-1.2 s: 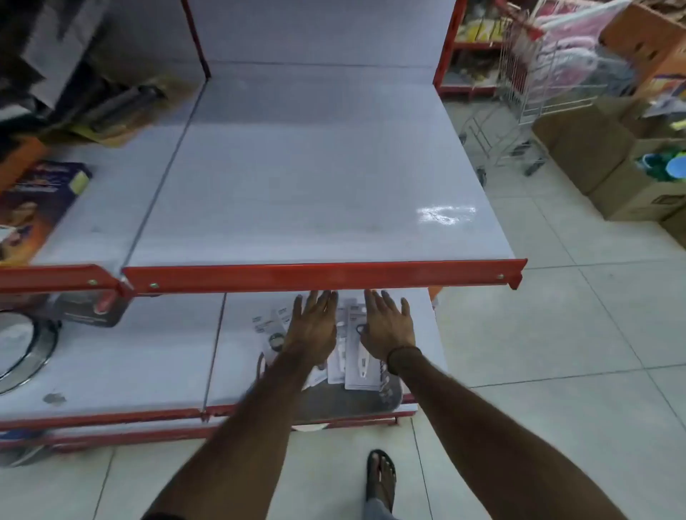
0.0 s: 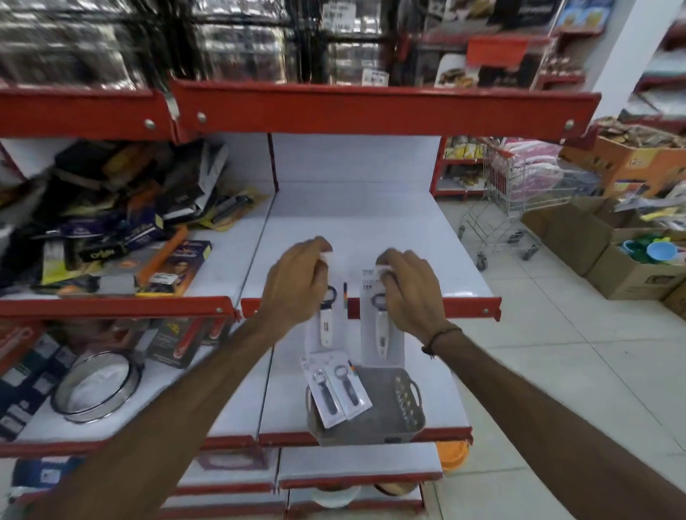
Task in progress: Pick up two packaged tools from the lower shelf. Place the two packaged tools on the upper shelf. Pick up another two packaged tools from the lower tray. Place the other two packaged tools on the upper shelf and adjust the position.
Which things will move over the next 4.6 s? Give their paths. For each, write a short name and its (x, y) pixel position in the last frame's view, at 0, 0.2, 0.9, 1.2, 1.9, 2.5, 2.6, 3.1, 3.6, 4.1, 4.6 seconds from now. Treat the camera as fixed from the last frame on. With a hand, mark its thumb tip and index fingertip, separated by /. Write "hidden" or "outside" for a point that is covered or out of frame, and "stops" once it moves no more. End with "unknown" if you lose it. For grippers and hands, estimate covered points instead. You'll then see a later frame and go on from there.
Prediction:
packaged white-handled opener: (326, 315) (300, 262) (302, 274) stops
packaged white-handled opener: (382, 318) (363, 267) (339, 271) (338, 275) stops
packaged dark-handled opener: (324, 391) (324, 391) (324, 391) (324, 391) (324, 391) (332, 390) (334, 390) (367, 340) (377, 255) (371, 281) (371, 281)
packaged dark-handled opener: (347, 384) (347, 384) (347, 384) (347, 384) (347, 384) (355, 382) (360, 384) (418, 340) (420, 252) (410, 286) (410, 286)
left hand: (316, 261)/(326, 251) (290, 215)/(301, 216) (300, 238)/(305, 235) (295, 247)/(296, 233) (315, 370)/(310, 346) (325, 360)/(324, 355) (332, 366)/(329, 357) (357, 288)/(365, 276) (371, 217)/(374, 219) (319, 258)/(320, 239) (301, 293)/(303, 273)
right hand: (387, 273)/(381, 270) (370, 219)/(367, 222) (345, 233)/(341, 235) (346, 243)/(341, 236) (345, 367)/(339, 340) (357, 360)/(346, 349) (366, 364)/(355, 352) (424, 293)/(413, 291) (425, 207)/(413, 210) (361, 260)/(359, 233) (344, 292)/(336, 263)

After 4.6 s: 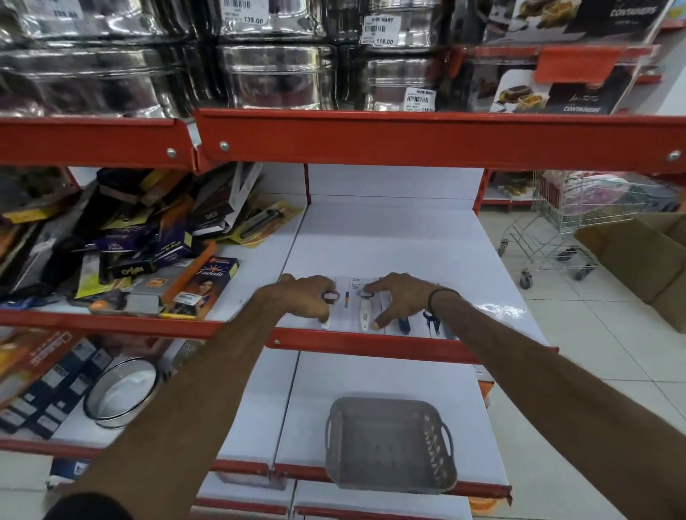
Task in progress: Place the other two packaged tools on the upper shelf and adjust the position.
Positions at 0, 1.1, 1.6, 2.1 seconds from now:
packaged white-handled opener: (366, 307) (366, 306) (366, 307) (364, 322)
packaged dark-handled opener: (445, 325) (445, 325) (445, 325) (446, 311)
left hand: (325, 322)/(328, 298) (365, 326)/(368, 294) (365, 327)/(369, 295) (405, 320)/(397, 290)
right hand: (371, 325)/(365, 289) (405, 331)/(399, 291) (403, 331)/(394, 293) (448, 327)/(437, 280)

